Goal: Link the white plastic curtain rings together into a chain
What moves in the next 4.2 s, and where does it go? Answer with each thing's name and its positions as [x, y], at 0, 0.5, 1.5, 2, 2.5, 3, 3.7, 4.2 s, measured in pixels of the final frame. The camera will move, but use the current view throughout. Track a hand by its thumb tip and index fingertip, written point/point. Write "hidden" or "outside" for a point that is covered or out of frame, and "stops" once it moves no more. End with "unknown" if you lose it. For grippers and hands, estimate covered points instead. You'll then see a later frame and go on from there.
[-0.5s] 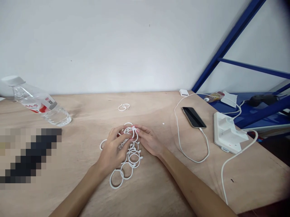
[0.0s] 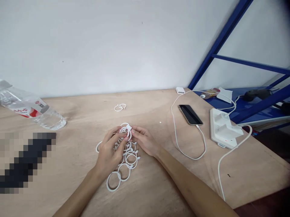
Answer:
white plastic curtain ring: [127, 134] [127, 132] [130, 132] [129, 132] [126, 134] [135, 136] [124, 137] [126, 135]
white plastic curtain ring: [125, 133] [125, 130] [127, 132] [125, 132] [123, 135] [120, 133] [122, 139] [123, 137]
left hand: [126, 138]/[127, 136] [122, 135]/[122, 133] [128, 138]/[128, 138] [127, 139]/[126, 140] [129, 141]/[125, 142] [124, 138]/[123, 141] [129, 141]/[125, 134] [127, 141]/[125, 131]
right hand: [131, 131]/[126, 130] [130, 132]/[129, 137] [133, 131]/[133, 133] [131, 135]/[129, 136] [130, 137]/[129, 137] [136, 133]/[139, 137] [128, 133]/[126, 132] [130, 132]/[126, 132]

